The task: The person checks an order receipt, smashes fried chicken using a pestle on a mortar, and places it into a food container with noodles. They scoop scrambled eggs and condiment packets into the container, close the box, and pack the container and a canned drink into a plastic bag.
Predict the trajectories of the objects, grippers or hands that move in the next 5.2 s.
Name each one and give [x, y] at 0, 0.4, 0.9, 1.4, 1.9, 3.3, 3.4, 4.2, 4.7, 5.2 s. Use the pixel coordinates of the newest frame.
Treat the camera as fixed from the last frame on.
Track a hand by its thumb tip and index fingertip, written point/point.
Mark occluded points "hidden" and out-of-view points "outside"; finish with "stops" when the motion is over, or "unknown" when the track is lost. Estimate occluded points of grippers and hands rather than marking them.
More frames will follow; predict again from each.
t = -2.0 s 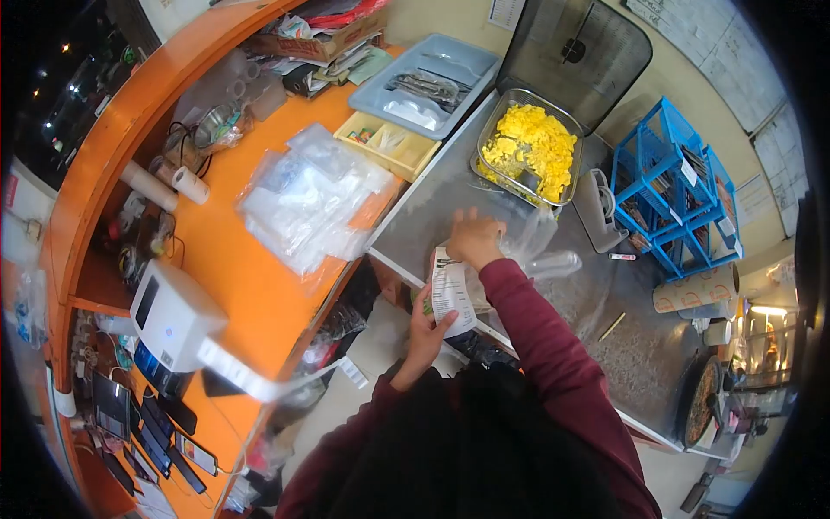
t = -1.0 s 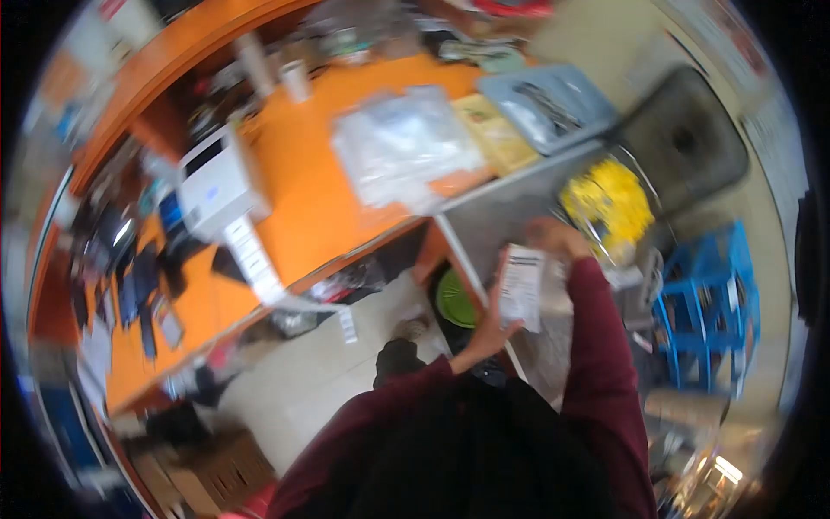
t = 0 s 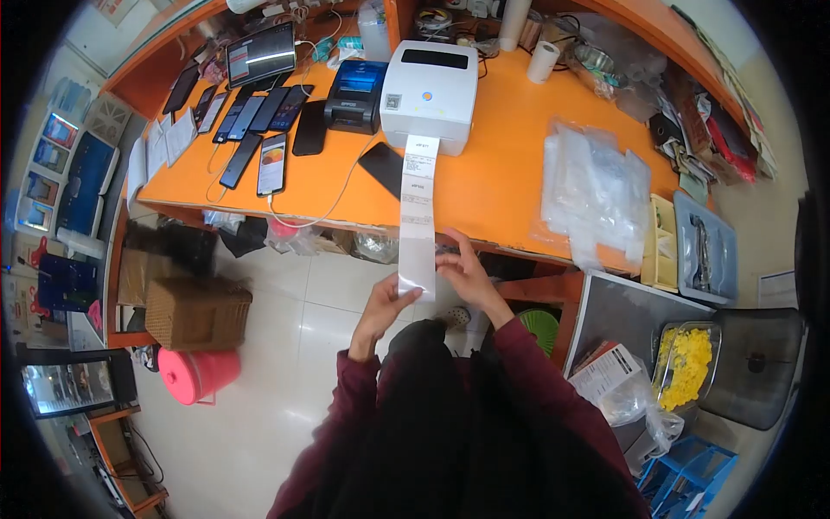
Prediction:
long white printed label strip: [416, 234] [416, 291] [422, 329] [423, 352] [427, 346] [418, 250] [417, 244] [410, 239] [409, 221] [409, 221]
small white label: hidden hidden hidden hidden hidden hidden hidden [586, 406] [581, 439] [583, 405]
left hand: [420, 291]/[421, 273] [394, 367]/[417, 357] [413, 421]/[420, 394] [415, 460]/[423, 424] [399, 441]/[418, 414] [445, 353]/[446, 345] [447, 347]/[446, 337] [476, 338]/[490, 330] [586, 396]/[626, 367] [583, 393]/[623, 370]
right hand: [439, 271]/[444, 231] [452, 362]/[440, 335] [445, 414]/[454, 390] [441, 419]/[449, 395] [443, 402]/[448, 384] [462, 361]/[462, 350] [466, 359]/[466, 348] [577, 425]/[581, 414] [572, 443]/[572, 435] [580, 407]/[578, 406]

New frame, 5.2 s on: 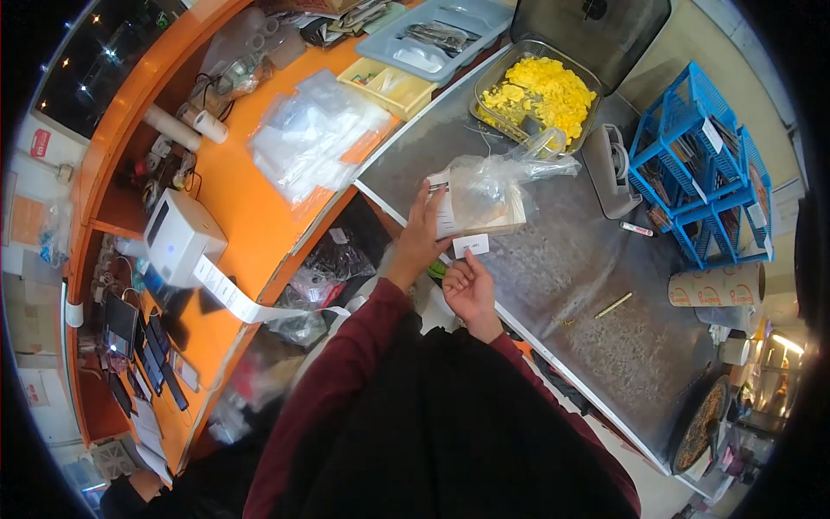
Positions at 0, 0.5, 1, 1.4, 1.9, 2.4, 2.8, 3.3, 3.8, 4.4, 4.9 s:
food box in clear plastic bag with receipt: [481, 197] [480, 197] [480, 194] [470, 192] [272, 245] [214, 182] [214, 182] [214, 182] [214, 182] hidden hidden
black mesh food cover: [593, 18] [593, 18] [593, 18] [593, 18] [593, 18] [593, 18] [593, 18] [593, 18] [598, 0] [550, 47] [526, 100]
grey tape dispenser: [612, 171] [612, 171] [612, 171] [612, 171] [612, 171] [612, 171] [612, 171] [612, 171] [615, 159] [624, 131] [624, 131]
left hand: [455, 240]/[442, 188] [451, 243]/[443, 191] [452, 239]/[442, 194] [439, 229]/[407, 193] [277, 276]/[251, 282] [230, 194]/[223, 206] [309, 178]/[302, 174] [154, 244]/[168, 242] outside [569, 22]/[571, 21] [501, 156]/[499, 158]
right hand: [469, 250]/[469, 251] [473, 230]/[481, 235] [489, 225]/[526, 211] [516, 203]/[503, 194] [287, 211]/[281, 209] [275, 303]/[269, 309] [398, 213]/[400, 222] [528, 283]/[531, 266] [599, 182]/[620, 193] [746, 242]/[717, 171] [728, 363]/[701, 312]

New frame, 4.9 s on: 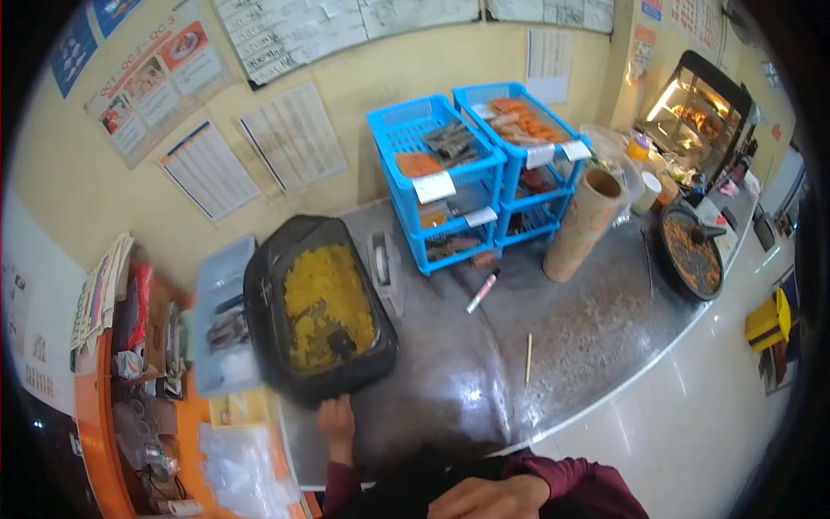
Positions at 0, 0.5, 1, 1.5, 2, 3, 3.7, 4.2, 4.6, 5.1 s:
white marker pen: [482, 292] [482, 292] [482, 292] [484, 298] [373, 229] hidden hidden hidden hidden hidden
thin wooden stick: [528, 359] [528, 359] [528, 359] [528, 359] [528, 359] [382, 243] hidden hidden hidden hidden
crumpled foil wrappers: hidden hidden hidden hidden hidden hidden hidden [628, 206] [610, 202] [620, 198]
left hand: [343, 397]/[343, 402] [333, 376]/[330, 372] [323, 375]/[319, 374] [345, 389]/[343, 385] [399, 412]/[398, 402] [500, 465]/[503, 456] [556, 444]/[565, 432] [660, 368]/[668, 352] [661, 269]/[664, 249] [620, 198]/[610, 191]
right hand: outside [463, 378]/[459, 372] [395, 308]/[407, 283] [475, 315]/[468, 304] [378, 236]/[375, 227] [392, 247]/[393, 243] [551, 284]/[552, 275] [624, 230]/[629, 189] [606, 216]/[604, 188] [612, 213]/[615, 194]

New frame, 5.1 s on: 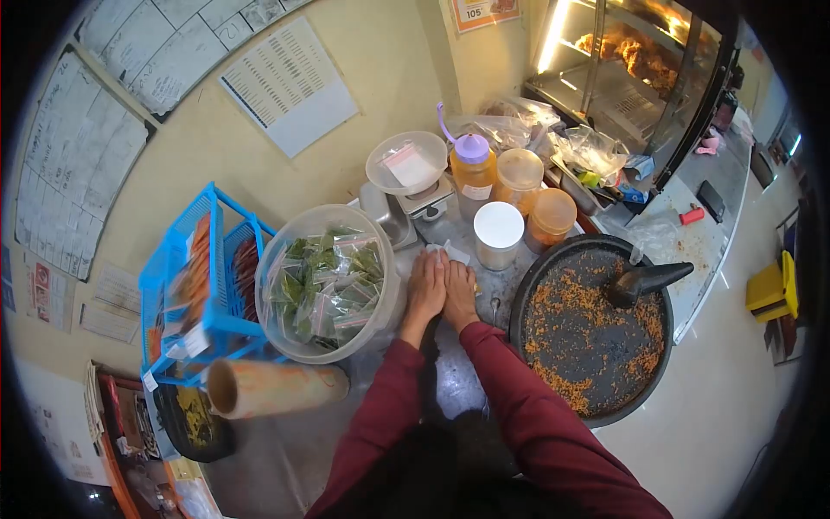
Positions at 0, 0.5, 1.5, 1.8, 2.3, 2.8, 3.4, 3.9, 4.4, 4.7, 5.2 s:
crumpled foil wrappers: [449, 257] [438, 270] [589, 441] [595, 484] [659, 476] [757, 390] [795, 287] hidden [795, 225] hidden hidden
small foil scrap: hidden hidden [457, 314] [460, 310] [649, 465] hidden hidden hidden hidden hidden hidden
left hand: [439, 264]/[429, 249] [429, 280]/[432, 275] [443, 316]/[446, 311] [454, 322]/[454, 321] [647, 464]/[648, 458] [766, 378]/[768, 372] [795, 283]/[798, 280] unknown
right hand: [438, 282]/[442, 250] [433, 286]/[436, 273] [601, 426]/[590, 426] [611, 467]/[599, 466] [675, 459]/[667, 461] [765, 375]/[761, 371] [795, 291]/[793, 286] unknown

